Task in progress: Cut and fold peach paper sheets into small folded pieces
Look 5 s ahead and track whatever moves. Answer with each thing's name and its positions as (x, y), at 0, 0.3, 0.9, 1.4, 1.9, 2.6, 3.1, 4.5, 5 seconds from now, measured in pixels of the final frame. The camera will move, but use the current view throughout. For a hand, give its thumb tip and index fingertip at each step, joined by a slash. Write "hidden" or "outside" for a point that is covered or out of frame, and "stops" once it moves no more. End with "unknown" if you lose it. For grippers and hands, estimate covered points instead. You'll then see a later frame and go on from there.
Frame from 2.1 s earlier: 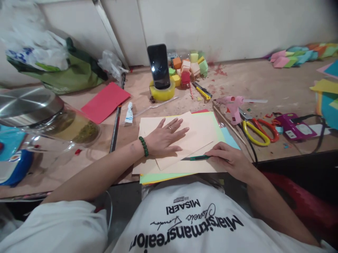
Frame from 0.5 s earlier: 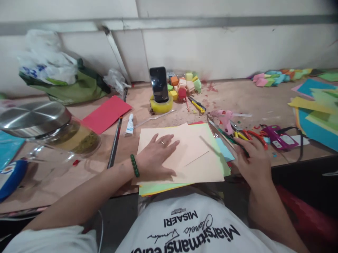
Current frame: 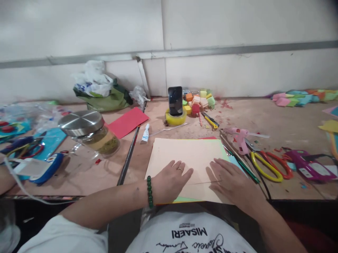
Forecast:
folded peach paper sheet: (198, 169) (198, 169) (194, 173) (189, 173) (192, 177) (187, 167) (181, 161) (181, 153) (189, 167)
left hand: (182, 184)/(191, 170) (189, 186)/(190, 171) (174, 173)/(178, 172) (171, 179)/(178, 178) (181, 183)/(184, 185) (174, 177)/(175, 157) (172, 157)/(170, 131) (173, 146)/(169, 148) (172, 145)/(171, 147)
right hand: (214, 180)/(211, 167) (216, 176)/(209, 176) (216, 175)/(210, 177) (211, 179)/(201, 181) (207, 178)/(204, 182) (188, 167)/(198, 163) (193, 163)/(211, 160) (205, 146)/(209, 151) (218, 140)/(208, 153)

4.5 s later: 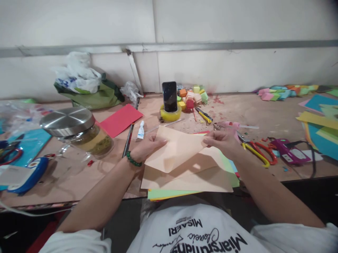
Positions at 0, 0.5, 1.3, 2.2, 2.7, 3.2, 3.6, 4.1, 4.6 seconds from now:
folded peach paper sheet: (178, 148) (187, 161) (184, 167) (182, 159) (180, 161) (179, 154) (181, 152) (185, 154) (179, 150)
left hand: (171, 142)/(166, 144) (170, 141)/(168, 143) (181, 173)/(182, 166) (175, 172)/(174, 178) (175, 171)/(173, 179) (170, 179)/(174, 180) (160, 169)/(172, 166) (183, 162)/(178, 159) unknown
right hand: (202, 140)/(206, 144) (215, 132)/(205, 146) (193, 167)/(188, 169) (188, 158)/(191, 149) (191, 156)/(196, 158) (202, 150)/(196, 152) (208, 153)/(201, 156) (188, 156)/(192, 161) (195, 130)/(189, 116)

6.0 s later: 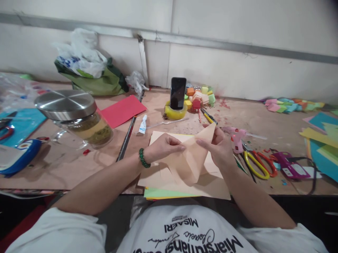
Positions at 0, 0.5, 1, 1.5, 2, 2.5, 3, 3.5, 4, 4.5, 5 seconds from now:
folded peach paper sheet: (189, 155) (190, 158) (191, 159) (189, 160) (189, 163) (191, 163) (190, 162) (190, 163) (189, 162) (189, 160) (190, 158)
right hand: (196, 139)/(202, 126) (211, 130)/(213, 124) (211, 129)/(217, 121) (214, 129)/(221, 120) (216, 129)/(223, 119) (222, 125)/(218, 119) (217, 131)/(224, 119) (217, 130)/(227, 122) (217, 129)/(227, 123) (198, 142)/(200, 128) (199, 141)/(203, 127)

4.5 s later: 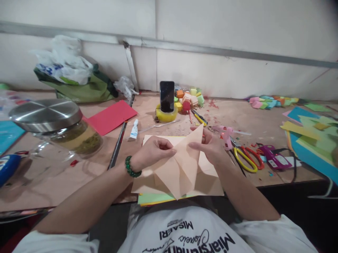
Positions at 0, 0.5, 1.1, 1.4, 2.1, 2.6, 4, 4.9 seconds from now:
folded peach paper sheet: (181, 162) (182, 160) (176, 157) (175, 158) (177, 164) (183, 160) (178, 159) (177, 159)
left hand: (178, 153)/(171, 156) (179, 156)/(177, 154) (174, 146)/(168, 149) (170, 144)/(166, 148) (177, 147)/(186, 151) (178, 167)/(181, 161) (173, 185)/(180, 177) (168, 190)/(177, 183)
right hand: (187, 144)/(190, 129) (189, 142)/(192, 128) (192, 134)/(196, 125) (187, 139)/(191, 127) (186, 144)/(191, 131) (186, 144)/(191, 132) (192, 136)/(191, 123) (188, 138)/(189, 136)

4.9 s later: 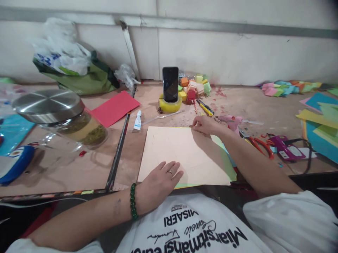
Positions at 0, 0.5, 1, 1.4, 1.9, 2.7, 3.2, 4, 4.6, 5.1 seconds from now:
folded peach paper sheet: (181, 150) (176, 150) (181, 152) (179, 160) (183, 154) (182, 154) (181, 155) stops
left hand: (173, 180)/(181, 173) (166, 172)/(173, 156) (164, 164)/(173, 159) (158, 163)/(166, 166) (164, 153)/(157, 158) (165, 158)/(157, 163) stops
right hand: (192, 129)/(193, 127) (180, 143)/(182, 138) (199, 149)/(189, 150) (197, 168)/(190, 167) (194, 159)/(197, 144) (196, 157)/(200, 141) (195, 156)/(198, 142) (196, 157)/(199, 144) stops

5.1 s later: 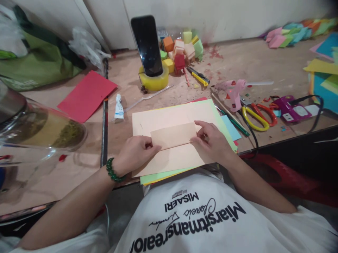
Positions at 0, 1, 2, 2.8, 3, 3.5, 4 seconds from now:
folded peach paper sheet: (174, 137) (173, 137) (173, 137) (174, 138) (172, 140) (173, 147) (176, 142)
left hand: (159, 146)/(148, 155) (158, 144)/(147, 153) (155, 145)/(146, 152) (156, 147)/(148, 153) (156, 144)/(153, 138) (156, 154)/(167, 150) (144, 159)/(159, 152)
right hand: (192, 137)/(192, 124) (192, 134)/(193, 123) (193, 138)/(192, 124) (195, 140)/(192, 124) (196, 139)/(193, 121) (189, 151)/(182, 149) (206, 145)/(196, 146)

